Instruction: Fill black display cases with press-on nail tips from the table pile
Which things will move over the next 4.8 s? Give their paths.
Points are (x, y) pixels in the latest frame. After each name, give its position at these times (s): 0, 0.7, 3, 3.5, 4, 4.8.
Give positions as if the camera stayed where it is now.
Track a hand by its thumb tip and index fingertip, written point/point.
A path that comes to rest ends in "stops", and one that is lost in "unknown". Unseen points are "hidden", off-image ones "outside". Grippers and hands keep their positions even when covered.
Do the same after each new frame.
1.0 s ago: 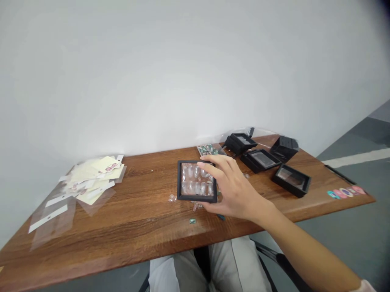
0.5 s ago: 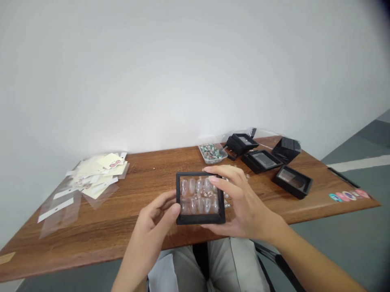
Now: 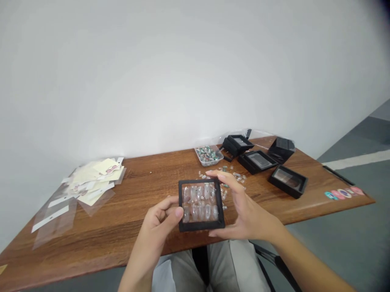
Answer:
black display case filled with nail tips: (201, 204) (272, 178) (307, 175) stops
hinged black display case with clear windows: hidden hidden (232, 165) (224, 166) (210, 167) (190, 169)
left hand: (182, 206)/(188, 194) (169, 173)/(168, 174) unknown
right hand: (211, 233)/(217, 176) (273, 192)/(297, 167) (228, 183)/(233, 147) (218, 181)/(222, 146) unknown

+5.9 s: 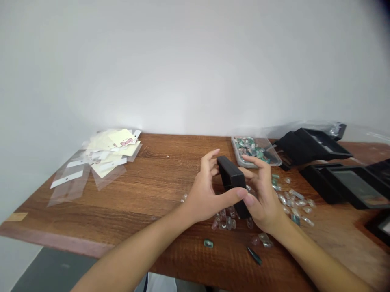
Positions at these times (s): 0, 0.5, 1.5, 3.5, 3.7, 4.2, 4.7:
hinged black display case with clear windows: (233, 186) (234, 187) (228, 163) (208, 158) (211, 162) (224, 171) (227, 173)
left hand: (247, 193)/(220, 151) (246, 192)/(222, 153) (203, 164)/(206, 135) (205, 180)/(198, 143) (208, 184)/(203, 145) (219, 197)/(214, 154) (223, 202)/(217, 157)
right hand: (237, 192)/(243, 158) (244, 194)/(242, 172) (278, 155)/(264, 172) (245, 181)/(238, 179) (247, 181)/(240, 178) (233, 184)/(229, 185) (224, 178)/(222, 180)

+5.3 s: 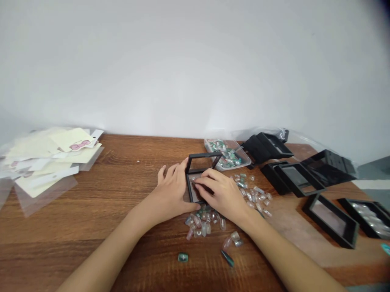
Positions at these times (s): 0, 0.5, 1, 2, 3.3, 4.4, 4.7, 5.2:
hinged black display case with clear windows: (201, 176) (187, 165) (186, 163) (188, 166) (188, 166) (201, 175) stops
silvery pale green nail tip: hidden hidden (220, 189) (216, 194) (215, 193) (198, 194) stops
left hand: (198, 206)/(190, 160) (186, 188)/(173, 148) (184, 186)/(171, 146) (186, 188)/(173, 148) (186, 189)/(172, 147) (196, 202)/(189, 159) stops
right hand: (199, 185)/(195, 184) (218, 182)/(214, 182) (226, 189)/(221, 188) (221, 196)/(216, 191) (218, 195)/(217, 193) (202, 196)/(200, 193) stops

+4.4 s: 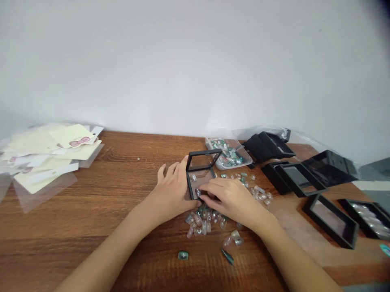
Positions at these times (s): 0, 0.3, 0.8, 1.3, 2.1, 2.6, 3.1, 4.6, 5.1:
hinged black display case with clear windows: (202, 174) (202, 174) (202, 174) (202, 174) (189, 163) stops
silvery pale green nail tip: (199, 192) (198, 191) (198, 191) (198, 193) (187, 180) stops
clear pink rhinestone nail tip: hidden hidden hidden hidden hidden hidden (216, 182) (214, 192) (214, 194)
left hand: (196, 200)/(190, 157) (197, 201)/(191, 157) (197, 200)/(192, 156) (197, 200)/(191, 157) (186, 186)/(175, 146) (185, 184)/(174, 145) (186, 183)/(174, 145) (186, 186)/(174, 145) (186, 187)/(175, 146)
right hand: (203, 194)/(200, 192) (203, 193)/(200, 191) (202, 193)/(198, 190) (203, 191)/(199, 191) (225, 181)/(221, 181) (229, 197)/(232, 201) (222, 182)/(220, 184) (217, 193)/(216, 191) (223, 195)/(222, 197)

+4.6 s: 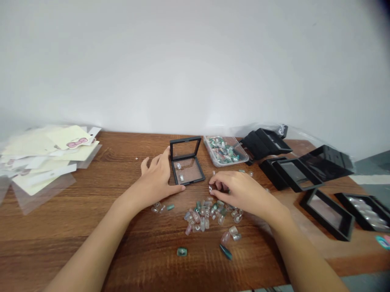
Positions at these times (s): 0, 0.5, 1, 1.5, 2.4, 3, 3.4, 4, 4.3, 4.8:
hinged black display case with clear windows: (186, 161) (186, 161) (186, 161) (186, 161) (186, 161) (190, 167) (193, 169) stops
small green nail tip: hidden (216, 192) (219, 191) (220, 191) (218, 190) (211, 182) (205, 184) (205, 183) (204, 182) (203, 177)
left hand: (184, 184)/(171, 144) (184, 185)/(172, 144) (183, 184)/(172, 145) (183, 184)/(172, 144) (183, 184)/(171, 144) (185, 191)/(177, 149) (186, 195)/(180, 151) (187, 194)/(181, 151) (187, 193)/(179, 152) (186, 190)/(178, 148)
right hand: (215, 190)/(213, 188) (221, 192)/(220, 194) (221, 193)/(217, 192) (220, 193)/(221, 193) (222, 192)/(219, 191) (213, 185)/(213, 184) (209, 187)/(207, 184) (208, 186)/(206, 184) (210, 184)/(208, 182) (227, 195)/(223, 194)

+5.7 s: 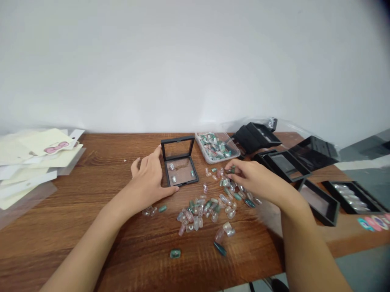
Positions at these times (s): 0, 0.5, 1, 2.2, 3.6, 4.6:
hinged black display case with clear windows: (179, 162) (179, 162) (179, 162) (179, 162) (179, 162) (193, 177)
small translucent nail tip: hidden hidden (246, 171) (238, 173) (211, 186) (202, 177)
left hand: (176, 184)/(164, 144) (176, 184)/(166, 147) (175, 183)/(162, 147) (175, 182)/(163, 150) (176, 186)/(166, 148) (186, 203)/(179, 156)
right hand: (232, 175)/(227, 173) (243, 168)/(240, 167) (247, 173)/(248, 175) (244, 170)/(241, 177) (215, 187)/(215, 187) (205, 181)/(204, 178)

